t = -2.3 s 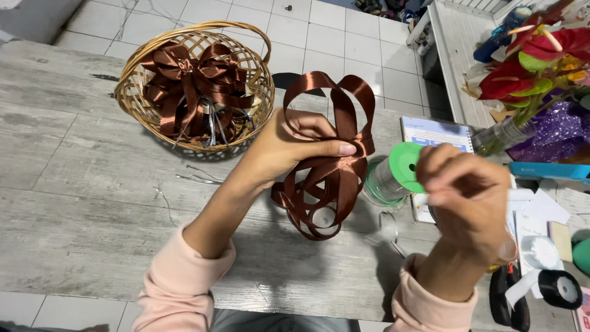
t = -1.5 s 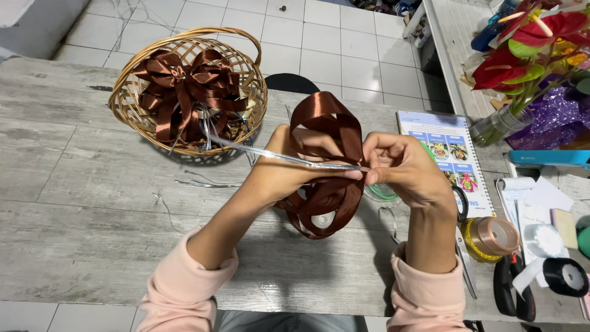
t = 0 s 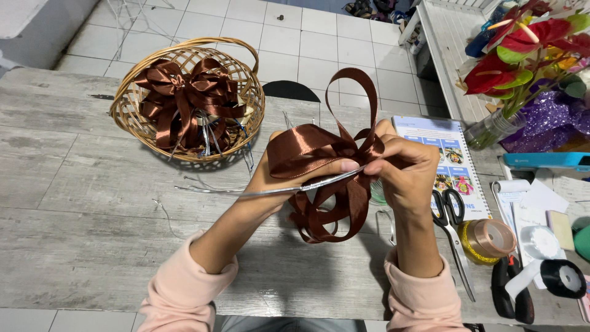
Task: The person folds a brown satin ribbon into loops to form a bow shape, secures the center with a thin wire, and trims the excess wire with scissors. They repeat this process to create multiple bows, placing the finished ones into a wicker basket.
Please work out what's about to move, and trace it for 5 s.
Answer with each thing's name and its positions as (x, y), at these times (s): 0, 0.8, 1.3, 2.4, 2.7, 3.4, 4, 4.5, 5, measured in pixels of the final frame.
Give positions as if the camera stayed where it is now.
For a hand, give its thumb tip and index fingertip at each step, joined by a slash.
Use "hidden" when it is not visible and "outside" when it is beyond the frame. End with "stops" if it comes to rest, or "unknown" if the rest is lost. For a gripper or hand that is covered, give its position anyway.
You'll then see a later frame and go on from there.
brown satin ribbon bow: (343, 164) (362, 152) (364, 149) (346, 150) (344, 160) (343, 151) (337, 147) (322, 132) (330, 134)
thin silver wire: (300, 188) (310, 163) (356, 149) (357, 153) (360, 165) (354, 155) (350, 148) (346, 130) (350, 129)
left hand: (369, 164)/(345, 157) (355, 159)/(358, 146) (348, 138)/(352, 144) (360, 151)/(346, 152) (362, 157)/(353, 160) (354, 153)/(342, 156) (349, 142)/(345, 140) (331, 124)/(333, 119) (343, 133)/(342, 131)
right hand: (361, 164)/(370, 166) (374, 149)/(385, 149) (370, 148)/(381, 151) (363, 157)/(366, 163) (361, 167)/(368, 166) (358, 152)/(361, 153) (357, 143)/(344, 134) (367, 137)/(362, 139) (361, 127)/(365, 124)

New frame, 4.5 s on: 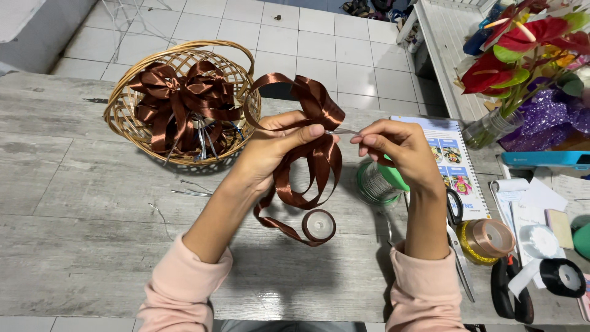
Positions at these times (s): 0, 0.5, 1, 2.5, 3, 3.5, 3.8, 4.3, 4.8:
brown satin ribbon bow: (318, 135) (326, 136) (342, 164) (344, 184) (340, 192) (339, 149) (341, 148) (346, 179) (348, 174)
thin silver wire: (343, 132) (348, 131) (356, 174) hidden hidden hidden hidden hidden hidden
left hand: (327, 127)/(329, 121) (339, 136)/(339, 133) (366, 169)/(352, 165) (361, 193)/(352, 173) (332, 196)/(328, 195) (347, 146)/(348, 132) (341, 148)/(348, 135) (350, 184)/(349, 153) (345, 179)/(343, 158)
right hand: (364, 138)/(359, 140) (358, 129)/(362, 125) (354, 181)/(352, 168) (356, 185)/(359, 177) (349, 191)/(352, 181) (348, 146)/(354, 144) (365, 153)/(360, 150) (351, 174)/(355, 168) (355, 176)/(359, 168)

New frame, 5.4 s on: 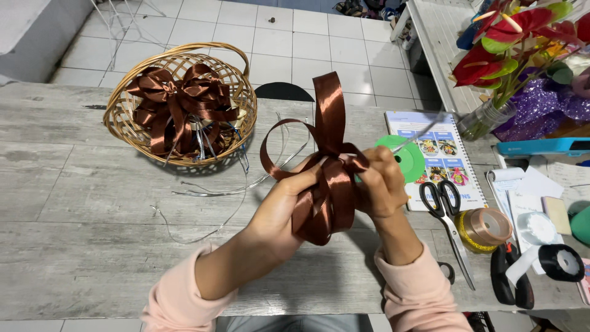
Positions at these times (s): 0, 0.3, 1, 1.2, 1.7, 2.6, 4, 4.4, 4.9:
brown satin ribbon bow: (332, 161) (339, 149) (348, 178) (349, 175) (335, 144) (338, 163) (320, 160) (322, 160) (333, 80)
thin silver wire: (417, 136) (426, 129) (418, 128) (416, 128) (411, 127) hidden hidden hidden (338, 131)
left hand: (330, 167)/(334, 150) (341, 155)/(342, 134) (349, 188)/(345, 169) (350, 178)/(348, 163) (332, 139)/(337, 151) (340, 163)/(335, 150) (319, 165)/(308, 154) (325, 165)/(320, 156) (217, 108)/(307, 92)
right hand: (345, 159)/(348, 165) (354, 149)/(362, 148) (341, 177)/(349, 172) (350, 175)/(359, 167) (339, 145)/(346, 149) (349, 162)/(350, 147) (338, 152)/(342, 162) (353, 163)/(352, 167) (338, 130)/(333, 129)

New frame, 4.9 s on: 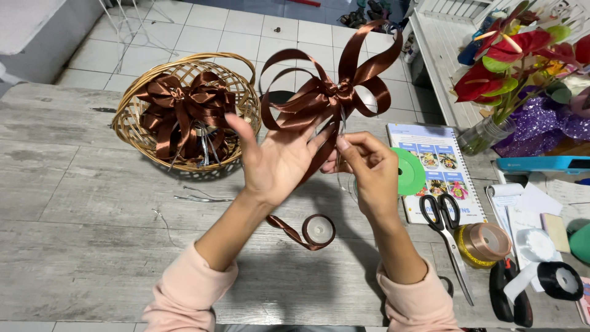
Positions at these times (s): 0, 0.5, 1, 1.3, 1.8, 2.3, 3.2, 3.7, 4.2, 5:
brown satin ribbon bow: (337, 94) (320, 136) (342, 157) (338, 159) (353, 159) (356, 165) (360, 162) (369, 159) (396, 139) (393, 232)
thin silver wire: (341, 143) (340, 162) (339, 183) hidden hidden hidden hidden hidden (369, 148) (346, 231)
left hand: (226, 117)/(312, 105) (322, 136)/(310, 135) (339, 157)/(326, 130) (348, 162)/(320, 126) (339, 166)/(333, 166) (347, 186)/(333, 191) (342, 171)/(335, 163) (358, 183)/(349, 165) (332, 167)/(319, 176) (307, 226)/(301, 228)
right hand: (341, 142)/(335, 141) (392, 161)/(434, 124) (416, 140)/(414, 122) (383, 166)/(390, 136) (358, 173)/(362, 164) (364, 169)/(366, 156) (362, 170)/(365, 160) (366, 163)/(372, 155) (391, 140)/(400, 133) (390, 235)/(397, 238)

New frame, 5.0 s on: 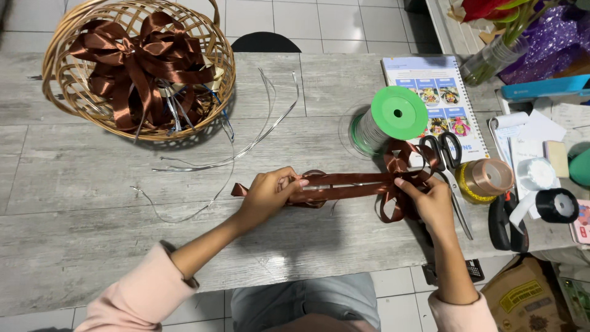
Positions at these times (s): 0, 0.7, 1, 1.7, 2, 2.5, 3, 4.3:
brown satin ribbon bow: (395, 180) (388, 188) (388, 190) (385, 191) (385, 191) (384, 190) (383, 190) (370, 191)
thin silver wire: (346, 188) (329, 199) (329, 199) (329, 199) (329, 199) (329, 199) (329, 199) hidden
small black-handled scissors: hidden (424, 224) (447, 248) (321, 244) (312, 234) (312, 232) (448, 217) (441, 222)
left hand: (303, 184)/(297, 187) (300, 183)/(292, 193) (304, 207)/(292, 198) (294, 198)/(288, 186) (294, 199)/(284, 182) (292, 196)/(282, 179) (301, 183)/(289, 178) (367, 208)/(359, 207)
right hand: (391, 183)/(399, 185) (434, 238)/(441, 229) (463, 266)/(462, 264) (320, 263)/(337, 266) (310, 248)/(328, 254) (312, 249)/(327, 255) (447, 240)/(455, 242) (377, 188)/(372, 181)

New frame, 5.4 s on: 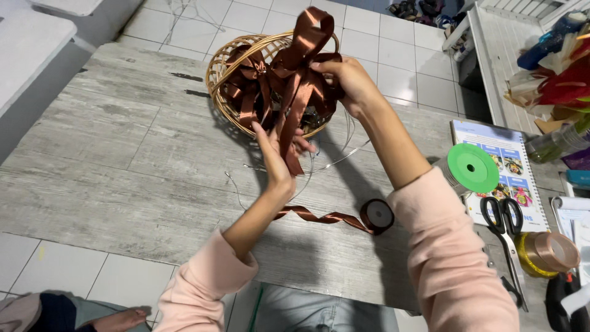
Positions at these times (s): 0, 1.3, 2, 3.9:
brown satin ribbon bow: (301, 72) (286, 77) stops
spool of brown satin ribbon: (377, 215) (380, 209) (383, 192) (411, 203)
left hand: (253, 127)/(297, 119) (380, 210)/(375, 195) (389, 185)/(382, 171) (450, 218)/(449, 166)
right hand: (311, 70)/(313, 65) (384, 225)/(384, 187) (413, 209)/(407, 192) outside

